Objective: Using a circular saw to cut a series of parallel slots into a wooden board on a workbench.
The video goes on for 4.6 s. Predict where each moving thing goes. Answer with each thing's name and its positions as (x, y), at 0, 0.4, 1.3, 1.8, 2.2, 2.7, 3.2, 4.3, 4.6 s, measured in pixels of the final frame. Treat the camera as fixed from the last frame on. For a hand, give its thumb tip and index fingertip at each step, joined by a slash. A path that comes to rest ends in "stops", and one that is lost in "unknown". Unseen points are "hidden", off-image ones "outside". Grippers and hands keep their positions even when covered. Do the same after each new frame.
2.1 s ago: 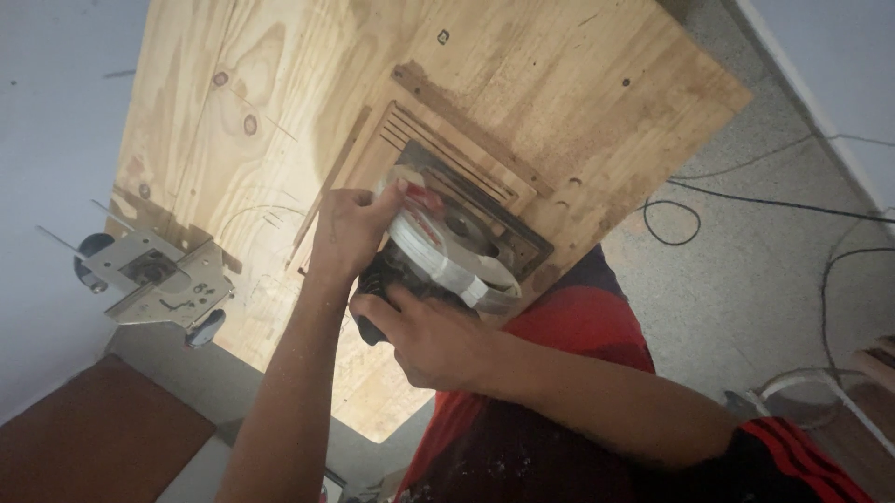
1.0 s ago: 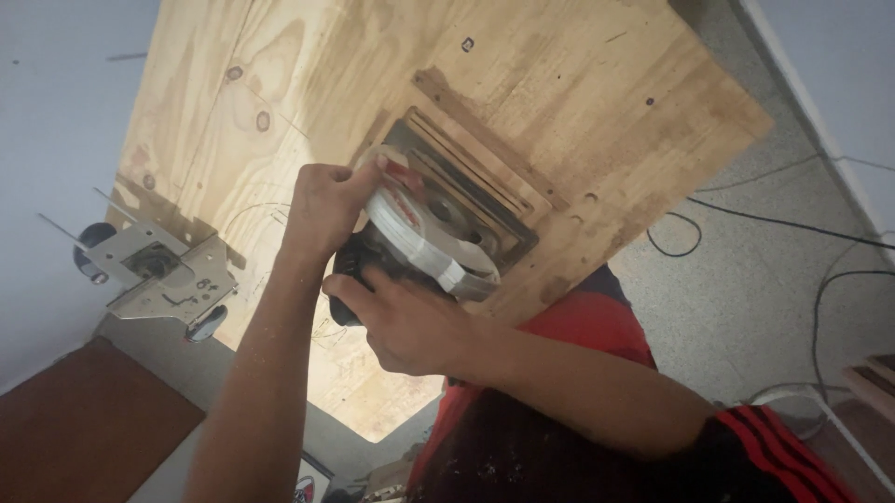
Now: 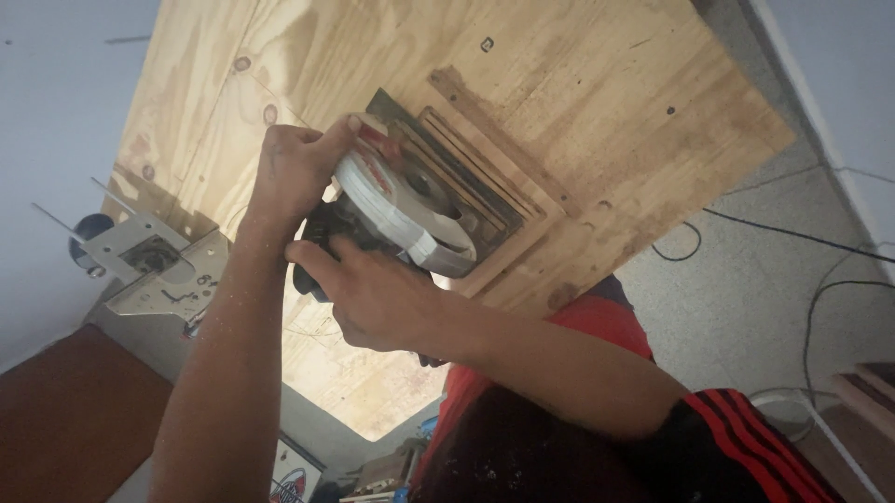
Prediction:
circular saw with silver blade guard: (387, 215) (381, 209) (397, 235) (452, 310) (461, 305) (466, 300) (463, 297) stops
left hand: (354, 126)/(336, 174) (353, 115)/(332, 172) (370, 132)/(348, 188) (429, 216)/(429, 266) (444, 212)/(415, 259) (469, 200)/(438, 259) (432, 206)/(404, 255) (433, 206)/(398, 252) (431, 205)/(396, 250)
right hand: (350, 295)/(295, 251) (346, 290)/(287, 244) (340, 312)/(301, 263) (407, 386)/(363, 343) (409, 377)/(375, 330) (411, 371)/(383, 330) (407, 370)/(385, 334) (430, 370)/(383, 330) (428, 366)/(380, 326)

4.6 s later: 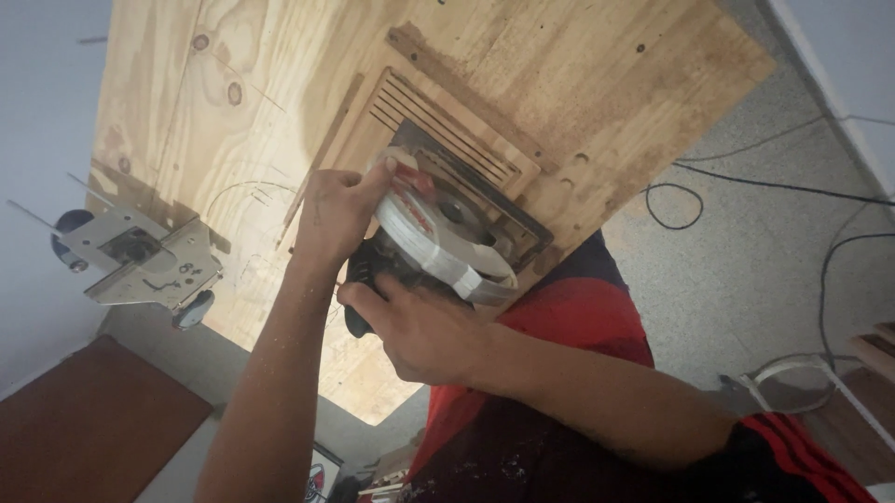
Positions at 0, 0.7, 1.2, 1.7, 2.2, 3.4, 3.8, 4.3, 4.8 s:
circular saw with silver blade guard: (432, 250) (423, 243) (398, 223) (375, 203) (356, 192) (333, 172) (355, 203) (419, 268) (436, 267)
left hand: (395, 165)/(362, 214) (386, 154)/(354, 207) (363, 136)/(332, 194) (336, 115)/(307, 174) (322, 101)/(292, 164) (293, 77)/(246, 133) (321, 97)/(305, 158) (386, 169)/(366, 228) (404, 172)/(358, 224)
right hand: (399, 327)/(345, 289) (389, 322)/(335, 285) (365, 306)/(308, 266) (335, 288)/(281, 247) (317, 269)/(257, 230) (298, 264)/(240, 224) (298, 277)/(253, 230) (380, 356)/(328, 308) (393, 350)/(343, 312)

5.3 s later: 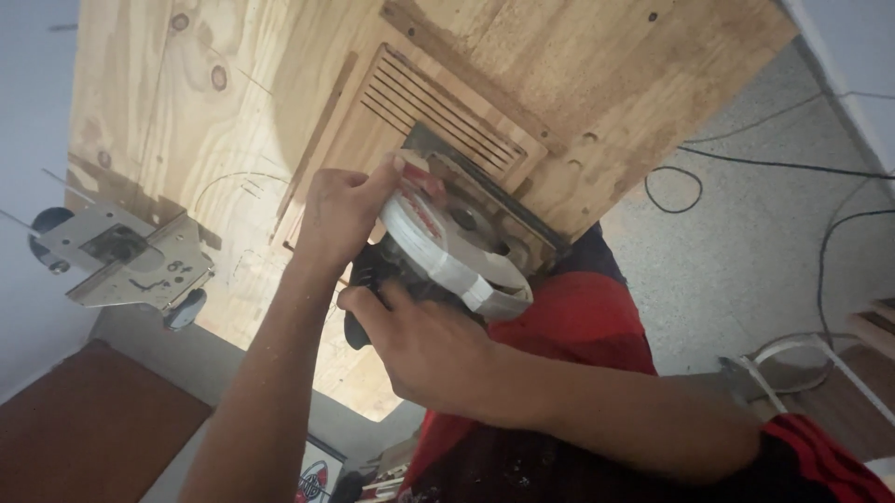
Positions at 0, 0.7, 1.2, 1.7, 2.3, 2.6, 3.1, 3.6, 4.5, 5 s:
circular saw with silver blade guard: (441, 254) (446, 257) (439, 251) (429, 243) (418, 236) (411, 230) (386, 209) (363, 195) (338, 174) (328, 167)
left hand: (402, 158)/(347, 208) (403, 164)/(357, 213) (399, 164)/(362, 216) (392, 153)/(359, 212) (380, 145)/(347, 205) (372, 139)/(340, 199) (352, 123)/(318, 185) (329, 105)/(296, 172) (297, 88)/(277, 153) (290, 82)/(272, 148)
right hand: (405, 341)/(351, 306) (406, 339)/(358, 313) (399, 328)/(357, 305) (387, 321)/(347, 297) (380, 316)/(333, 288) (375, 314)/(324, 283) (355, 299)/(296, 263) (331, 286)/(270, 249) (292, 256)/(236, 225) (286, 250)/(226, 218)

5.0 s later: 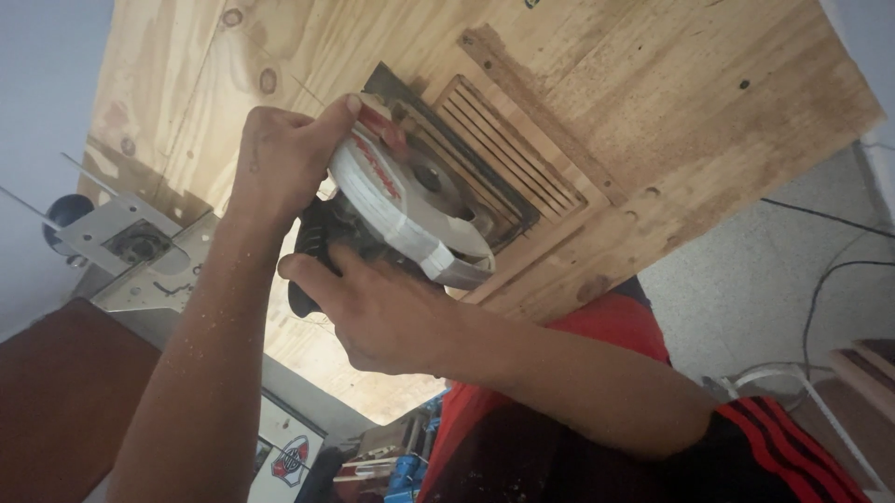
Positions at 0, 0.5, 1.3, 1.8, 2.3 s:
circular saw with silver blade guard: (394, 210) (392, 211) (399, 375) (542, 443) outside
left hand: (358, 110)/(330, 176) (355, 103)/(307, 166) (326, 338)/(316, 370) (374, 403)/(341, 390) (559, 502)/(563, 453)
right hand: (351, 301)/(294, 267) (349, 306)/(291, 269) (361, 500)/(320, 483) (568, 470)/(529, 401) outside

